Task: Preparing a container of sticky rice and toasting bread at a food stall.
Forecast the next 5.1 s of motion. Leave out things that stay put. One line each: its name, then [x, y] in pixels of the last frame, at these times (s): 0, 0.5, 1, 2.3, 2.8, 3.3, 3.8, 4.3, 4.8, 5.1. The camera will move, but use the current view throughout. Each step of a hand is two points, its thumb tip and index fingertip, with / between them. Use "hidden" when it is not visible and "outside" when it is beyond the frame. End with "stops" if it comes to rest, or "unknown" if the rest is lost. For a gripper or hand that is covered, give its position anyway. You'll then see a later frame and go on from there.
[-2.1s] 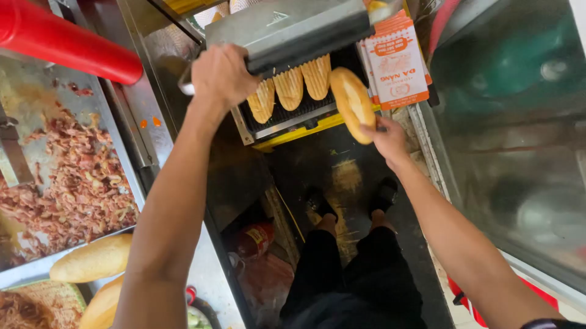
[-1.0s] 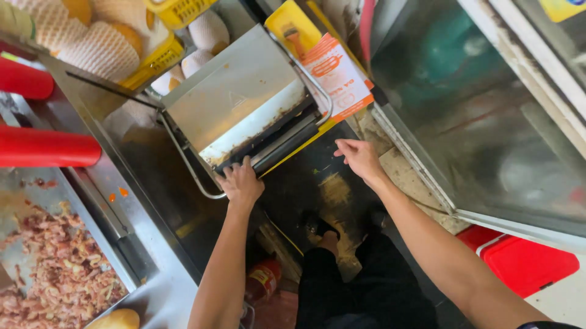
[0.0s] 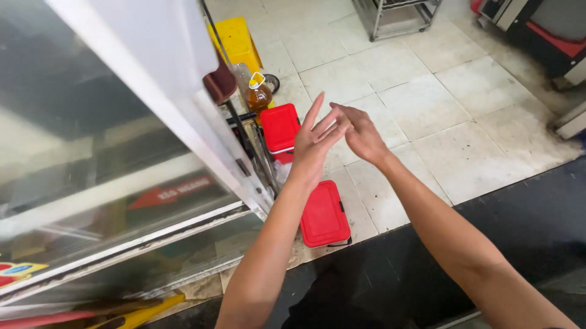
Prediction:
white foam clamshell box: hidden hidden hidden hidden hidden hidden [149, 69] [150, 140] [153, 147] [149, 152]
red cooler lid: [280, 127] [280, 127] [280, 127] [280, 127] [280, 127] [280, 127] [280, 127] [181, 133] [115, 136] [86, 155]
left hand: [338, 124]/[320, 97] [351, 76]/[341, 72] [259, 52]/[269, 50] [118, 40]/[118, 45] [130, 70]/[132, 76] [120, 72]/[123, 72] [145, 69]/[156, 99] [144, 154]/[145, 161] [152, 169]/[153, 172] [143, 177]/[145, 177]
right hand: [341, 114]/[335, 105] [412, 62]/[400, 56] [320, 8]/[309, 13] unknown

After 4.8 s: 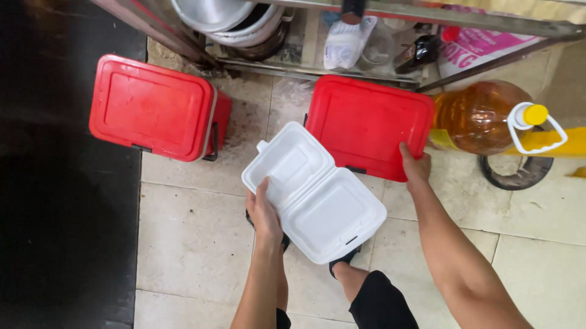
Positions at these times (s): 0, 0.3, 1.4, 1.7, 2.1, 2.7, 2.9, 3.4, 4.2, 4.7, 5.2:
white foam clamshell box: [313, 192] [297, 192] [243, 167] [267, 194] [290, 215] [295, 214] [294, 211] [270, 203] [280, 162] [316, 156] [255, 166]
red cooler lid: [368, 126] [290, 108] [85, 142] stops
white plastic rice paddle: hidden hidden [342, 120] [364, 132] [360, 124] hidden hidden hidden [356, 101] [320, 92] [339, 112]
left hand: [264, 181]/[267, 171] [250, 167]/[258, 159] [198, 123]/[209, 122] [256, 147]/[253, 147] [292, 167]/[272, 124] [297, 169]/[270, 124] [295, 165]/[270, 124] [259, 161]/[250, 158] [245, 118]/[257, 116] [264, 112]/[275, 105] [170, 138]/[211, 124]
right hand: [402, 144]/[415, 150] [370, 139]/[376, 131] [358, 133]/[357, 125] [377, 133]/[382, 128] [367, 126]/[368, 131] [348, 119]/[349, 126] [345, 118]/[346, 125] [343, 126]/[339, 129] [359, 110]/[363, 114] [351, 103]/[338, 89] [352, 118]/[358, 117]

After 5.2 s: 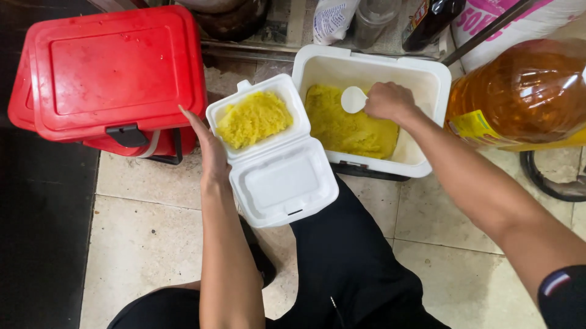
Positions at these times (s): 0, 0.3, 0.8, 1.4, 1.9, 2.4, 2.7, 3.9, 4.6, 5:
white foam clamshell box: [271, 151] [273, 158] [272, 156] [282, 147] [297, 137] [285, 139] [223, 134] [257, 153] [297, 126] [196, 146]
white plastic rice paddle: [357, 100] [340, 97] [323, 97] [330, 85] [287, 93] [335, 76] [326, 111] [312, 91] [293, 83] [333, 152]
left hand: [185, 115]/[225, 107] [183, 122]/[223, 115] [186, 126]/[217, 119] [202, 121]/[223, 116] [210, 123]/[246, 102] [228, 113]/[237, 106] [112, 118]/[117, 103] [168, 140]/[205, 122] [196, 98]/[242, 83] [44, 178]/[100, 121]
right hand: [371, 105]/[376, 106] [345, 105]/[351, 104] [330, 102]/[328, 111] [353, 92]/[346, 86] [335, 116]/[315, 88] [358, 108]/[350, 85] [342, 117]/[341, 111] [331, 99]/[326, 94] [334, 98]/[327, 77] [311, 136]/[309, 120]

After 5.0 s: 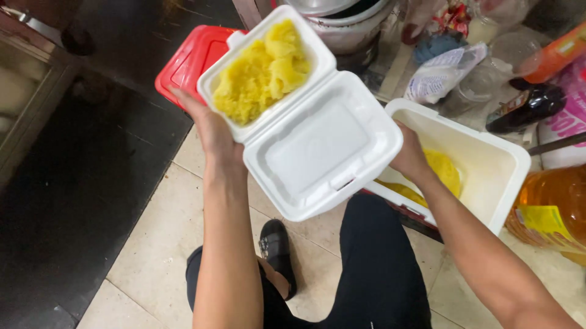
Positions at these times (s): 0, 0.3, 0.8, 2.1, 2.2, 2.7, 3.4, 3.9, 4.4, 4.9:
white foam clamshell box: [298, 111] [240, 138] [318, 160] outside [101, 325] outside outside outside outside outside
red cooler lid: [203, 62] [270, 70] [416, 144] outside outside hidden hidden hidden hidden hidden
white plastic rice paddle: [407, 158] [400, 187] hidden hidden hidden hidden hidden hidden hidden hidden
left hand: [173, 90]/[227, 62] [96, 141]/[158, 98] [206, 141]/[230, 117] outside/[76, 291] outside/[21, 291] outside outside outside outside outside
right hand: [374, 144]/[375, 130] [336, 135]/[340, 118] [443, 184]/[462, 167] [153, 201]/[154, 180] [105, 194]/[108, 175] outside outside outside outside outside

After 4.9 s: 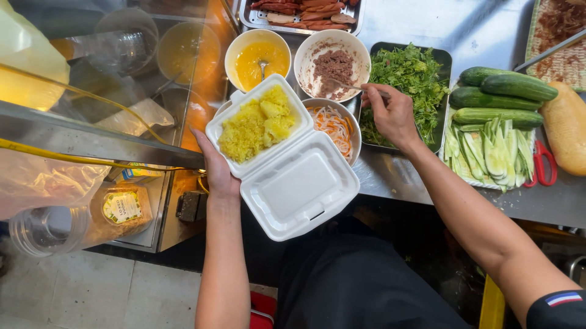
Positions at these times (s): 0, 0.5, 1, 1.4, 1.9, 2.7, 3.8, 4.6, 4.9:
white foam clamshell box: [281, 155] [280, 152] [303, 117] [305, 117] [296, 132] [286, 139] [523, 164] outside outside
metal pâté spoon: [342, 84] [333, 87] [292, 114] [307, 108] [331, 103] [306, 121] [317, 79] stops
left hand: [194, 132]/[226, 112] [194, 130]/[227, 110] [215, 110]/[245, 86] [211, 115]/[238, 86] [204, 142]/[223, 113] [188, 145]/[224, 115] [406, 147]/[422, 127] [550, 183]/[558, 183] [538, 177]/[555, 179]
right hand: [367, 90]/[361, 87] [366, 81]/[355, 83] [334, 140]/[323, 128] [344, 140]/[333, 132] [355, 113]/[348, 105] [337, 168]/[328, 157] [474, 190]/[466, 169] outside outside

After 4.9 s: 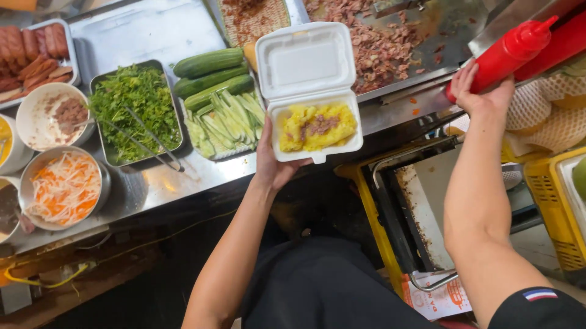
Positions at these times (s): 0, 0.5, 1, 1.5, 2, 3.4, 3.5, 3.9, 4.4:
white foam clamshell box: [309, 94] [302, 99] [291, 104] [292, 106] [295, 102] [183, 101] [186, 107] [253, 116] [325, 100]
red squeeze bottle: [499, 60] [352, 120] [311, 127] [337, 132] [377, 141] [462, 92] stops
red-handled scissors: [269, 113] [269, 113] [269, 113] [269, 113] [269, 113] [269, 113] [267, 115] [313, 148] [377, 152]
left hand: [265, 118]/[297, 111] [262, 121]/[298, 114] [243, 124]/[283, 119] [240, 124]/[283, 122] [244, 120]/[287, 119] [149, 153]/[180, 122] [149, 159]/[180, 129] [214, 146]/[247, 130] [286, 120]/[292, 129]
right hand: [511, 60]/[471, 62] [350, 129]/[368, 100] [310, 139]/[331, 125] [340, 143]/[367, 122] [377, 148]/[403, 138] [302, 126]/[301, 123] [278, 132]/[278, 123] [318, 162]/[319, 133] [376, 177]/[382, 154]

